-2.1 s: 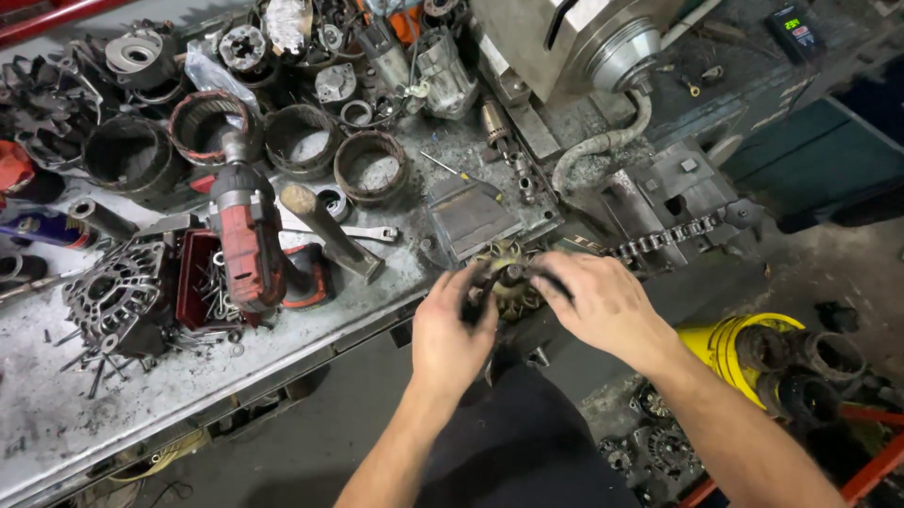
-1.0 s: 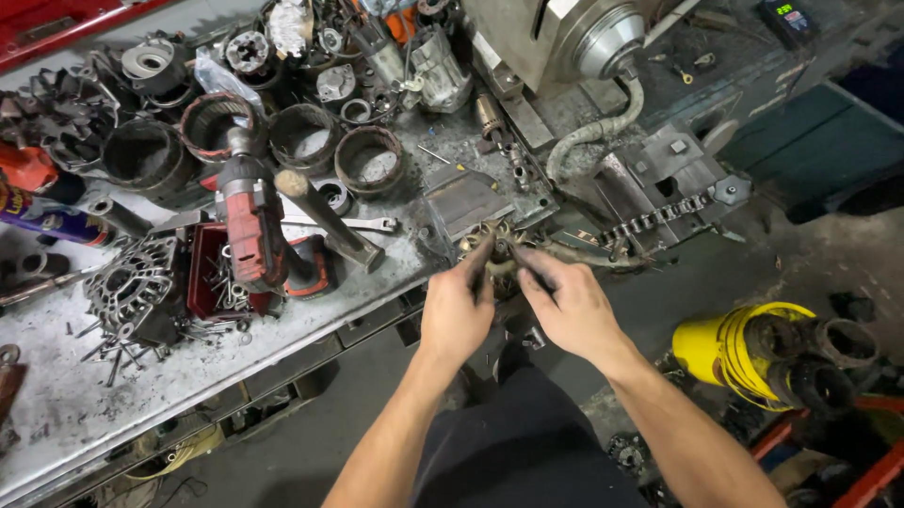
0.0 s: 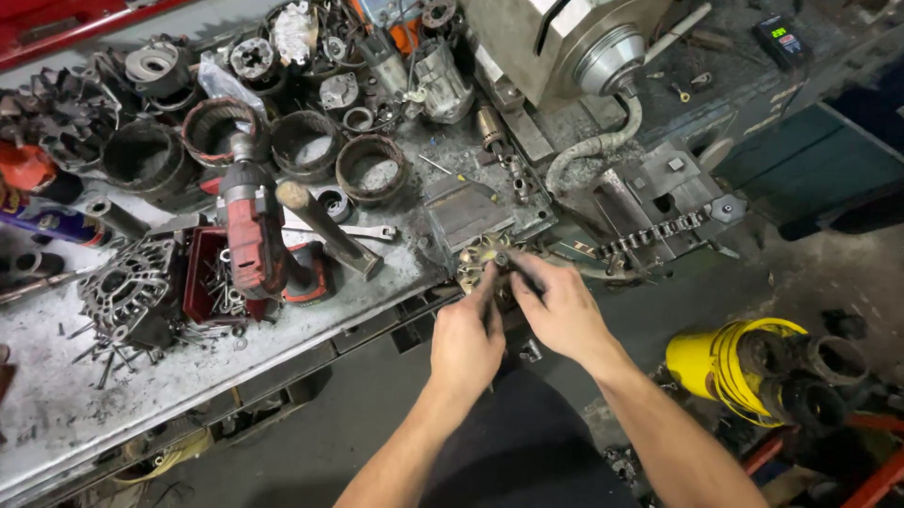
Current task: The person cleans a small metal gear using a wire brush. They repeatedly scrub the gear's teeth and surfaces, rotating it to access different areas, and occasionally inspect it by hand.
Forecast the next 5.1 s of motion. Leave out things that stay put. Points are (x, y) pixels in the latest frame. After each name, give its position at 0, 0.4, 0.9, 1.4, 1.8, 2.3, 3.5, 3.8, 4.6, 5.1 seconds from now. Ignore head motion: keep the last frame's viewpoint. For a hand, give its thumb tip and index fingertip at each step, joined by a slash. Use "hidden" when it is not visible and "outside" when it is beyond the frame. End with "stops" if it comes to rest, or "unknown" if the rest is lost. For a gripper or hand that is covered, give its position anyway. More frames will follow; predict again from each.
strip of sandpaper: (501, 262) (506, 262) (508, 268) (507, 256) (503, 251) (503, 253) (487, 280) (510, 284) (493, 257) (375, 275)
left hand: (494, 310)/(497, 265) (504, 318)/(503, 269) (518, 307)/(492, 268) (530, 298)/(495, 262) (532, 296)/(499, 261) (524, 291)/(492, 257) (447, 281)/(496, 252) (478, 278)/(508, 261) (455, 251)/(467, 246) (360, 260)/(353, 249)
right hand: (512, 281)/(502, 261) (521, 279)/(501, 250) (543, 281)/(514, 262) (533, 254)/(509, 250) (529, 252)/(502, 247) (540, 259)/(516, 250) (499, 318)/(497, 306) (523, 312)/(522, 303) (513, 282)/(513, 266) (557, 317)/(566, 326)

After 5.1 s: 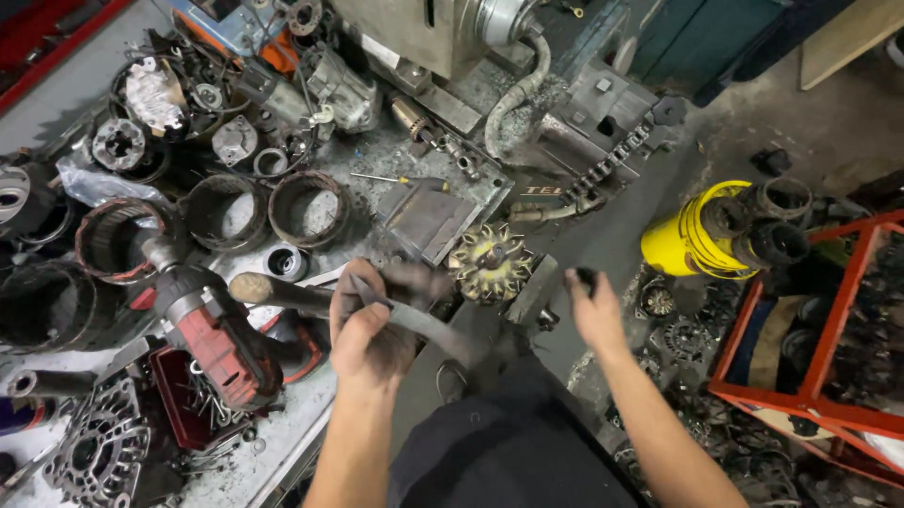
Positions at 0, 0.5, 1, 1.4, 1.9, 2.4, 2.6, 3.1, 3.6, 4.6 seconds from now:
steel vise handle: (545, 320) (580, 296) (583, 279) (536, 351) (553, 349) (594, 290) (521, 369) (560, 327) (555, 295) (596, 293)
left hand: (390, 312)/(376, 303) (510, 330)/(494, 215) (506, 312)/(484, 224) (507, 315)/(482, 224) (504, 314)/(481, 226) (503, 313)/(483, 225) (504, 312)/(483, 222) (501, 308)/(480, 221) (494, 313)/(472, 230) (503, 313)/(477, 228)
right hand: (567, 273)/(574, 276) (626, 220)/(613, 242) (515, 358)/(521, 367) (560, 281)/(550, 300) (533, 368)/(536, 382) (599, 281)/(594, 290) (508, 388)/(505, 374) (573, 320)/(576, 298) (551, 325)/(547, 310) (596, 326)/(567, 301)

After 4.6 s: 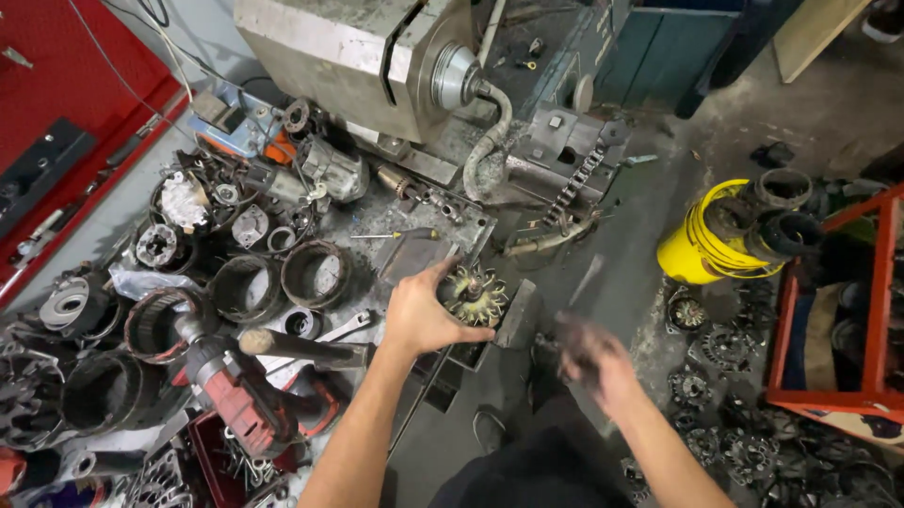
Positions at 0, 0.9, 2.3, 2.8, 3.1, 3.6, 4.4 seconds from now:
alternator rotor with gear-like fan: (473, 298) (467, 296) (465, 286) stops
strip of sandpaper: hidden hidden hidden hidden (480, 399) (480, 417) (482, 350)
steel vise handle: (572, 303) (515, 383) (510, 364) (492, 334) (510, 346) (516, 311) (516, 311)
left hand: (485, 334)/(453, 261) (487, 336)/(459, 261) (485, 341)/(447, 244) (512, 460)/(501, 433) (500, 405)/(489, 399) (444, 377)/(446, 370) (487, 361)/(473, 328)
right hand: (585, 337)/(557, 318) (527, 451)/(510, 435) (533, 392)/(528, 397) (511, 417)/(518, 437) (532, 395)/(537, 419) (534, 435)/(527, 385) (515, 402)/(501, 348)

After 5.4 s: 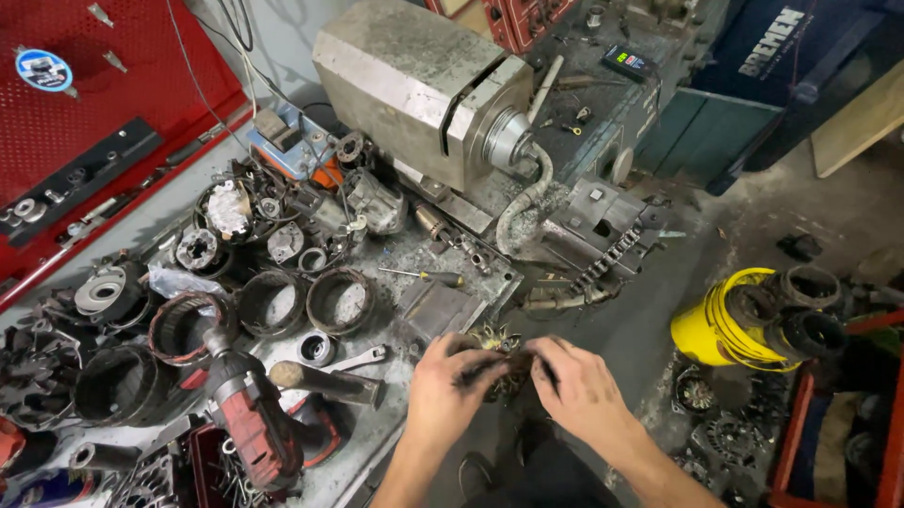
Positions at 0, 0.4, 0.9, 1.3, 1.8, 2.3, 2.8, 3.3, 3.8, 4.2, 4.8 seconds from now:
alternator rotor with gear-like fan: (497, 358) (497, 358) (497, 358) (497, 358) (497, 358) (497, 358) (497, 358) (478, 385) (468, 389) (466, 382) (467, 380)
strip of sandpaper: (514, 361) (511, 358) (509, 357) (513, 358) (531, 360) (537, 371) (550, 396) (485, 350) (565, 407) (524, 393) (580, 394)
left hand: (504, 372)/(498, 358) (500, 365)/(494, 353) (504, 351)/(492, 345) (505, 351)/(501, 347) (514, 362)/(511, 336) (513, 368)/(510, 348) (516, 372)/(512, 344) (502, 361)/(486, 340) (526, 402)/(488, 329) stops
right hand: (538, 368)/(530, 348) (529, 363)/(534, 348) (517, 362)/(536, 358) (523, 362)/(528, 350) (550, 363)/(547, 348) (540, 343)/(533, 321) (544, 367)/(542, 350) (503, 361)/(515, 347) (500, 351)/(522, 347) (502, 351)/(516, 354) (504, 340)/(524, 338)

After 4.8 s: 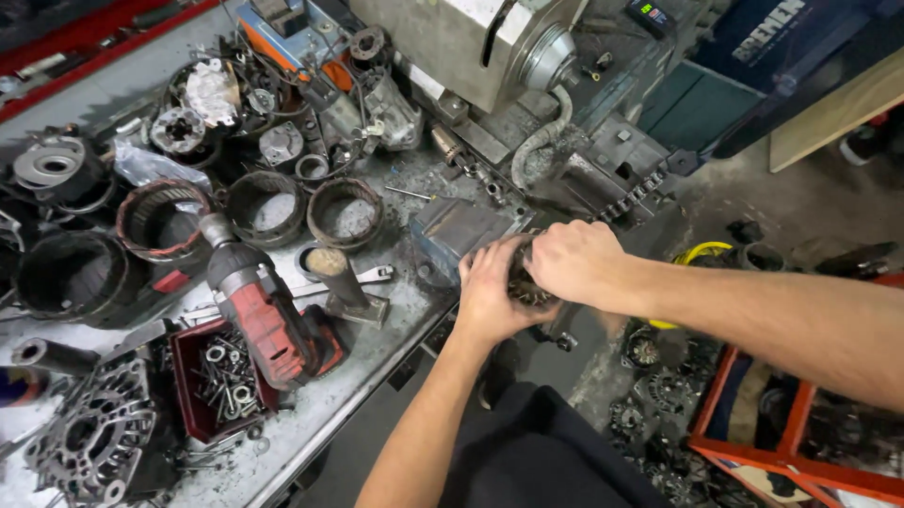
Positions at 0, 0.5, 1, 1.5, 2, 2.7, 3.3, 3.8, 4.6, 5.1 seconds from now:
strip of sandpaper: (605, 313) (540, 269) (539, 267) (547, 263) (589, 310) (588, 297) (631, 300) (611, 272) (564, 258) (563, 248)
left hand: (563, 312)/(529, 237) (566, 315)/(531, 239) (561, 314)/(528, 238) (564, 312)/(532, 239) (566, 309)/(534, 236) (566, 310)/(535, 237) (565, 312)/(537, 238) (600, 329)/(564, 248) (559, 270)/(553, 264) (567, 269)/(560, 254)
right hand: (534, 258)/(554, 257) (539, 262)/(557, 262) (532, 262)/(549, 258) (552, 268)/(559, 256) (544, 247)/(582, 266) (566, 257)/(589, 253) (568, 268)/(590, 264) (570, 255)/(558, 236) (572, 264)/(564, 241) (598, 254)/(571, 246)

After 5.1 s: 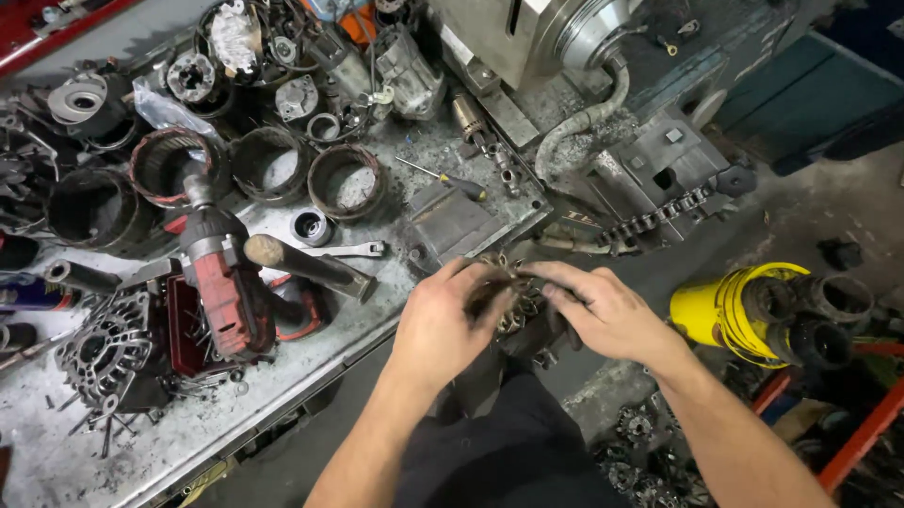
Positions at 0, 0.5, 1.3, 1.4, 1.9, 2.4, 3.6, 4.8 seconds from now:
strip of sandpaper: (514, 275) (517, 254) (521, 302) (525, 307) (525, 309) (517, 299) (525, 294) (508, 285)
left hand: (509, 301)/(506, 283) (495, 275)/(478, 256) (503, 303)/(504, 271) (503, 320)/(502, 287) (505, 315)/(503, 292) (503, 315)/(496, 294) (492, 292)/(491, 273) (486, 281)/(495, 270)
right hand: (555, 287)/(529, 272) (545, 275)/(526, 271) (531, 317)/(506, 298) (533, 313)/(511, 288) (527, 322)/(505, 297) (520, 326)/(513, 310) (526, 320)/(524, 276) (511, 320)/(505, 296)

